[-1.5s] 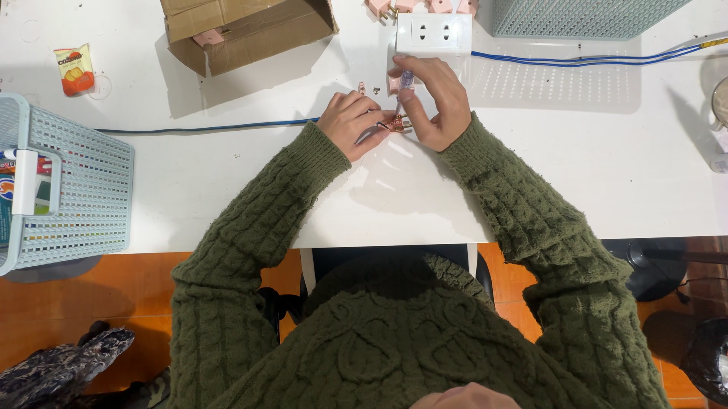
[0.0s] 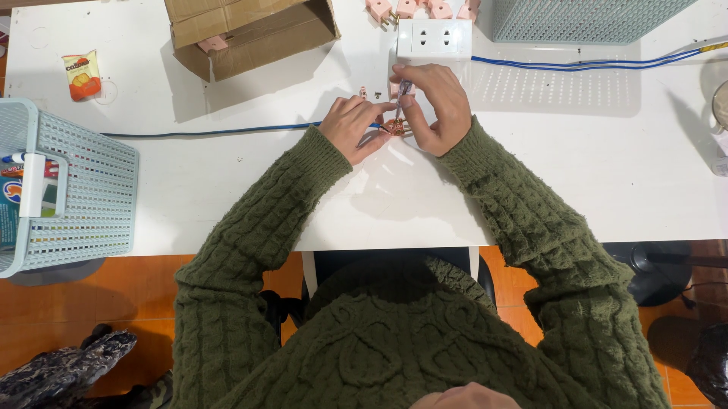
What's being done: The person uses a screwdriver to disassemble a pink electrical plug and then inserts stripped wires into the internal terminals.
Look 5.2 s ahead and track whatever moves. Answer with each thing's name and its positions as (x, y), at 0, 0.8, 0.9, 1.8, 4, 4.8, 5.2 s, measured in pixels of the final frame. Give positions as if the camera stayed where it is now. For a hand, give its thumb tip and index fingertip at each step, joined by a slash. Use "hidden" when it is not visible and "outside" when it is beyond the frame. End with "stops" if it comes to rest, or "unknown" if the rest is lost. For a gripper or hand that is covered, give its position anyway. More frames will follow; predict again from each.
clear-handled screwdriver: (402, 95) (401, 96) (404, 97) (402, 95) (445, 73) (432, 90) (421, 83)
left hand: (389, 134)/(393, 110) (389, 134)/(393, 112) (389, 134)/(391, 114) (389, 134)/(393, 111) (389, 131)/(396, 117) (399, 125)/(393, 119) (395, 128)/(388, 128)
right hand: (404, 96)/(396, 74) (405, 95)/(396, 75) (397, 97)/(396, 77) (403, 95)/(397, 71) (453, 68)/(467, 58) (427, 91)/(431, 85) (408, 125)/(412, 119)

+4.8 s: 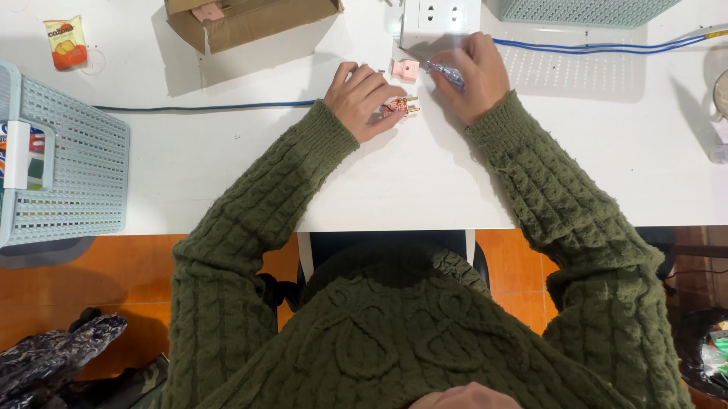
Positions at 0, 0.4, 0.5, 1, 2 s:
right hand: (432, 71)/(436, 65) (413, 105)/(416, 99) (411, 108)/(415, 101) (408, 107)/(411, 104) (406, 111)/(409, 106)

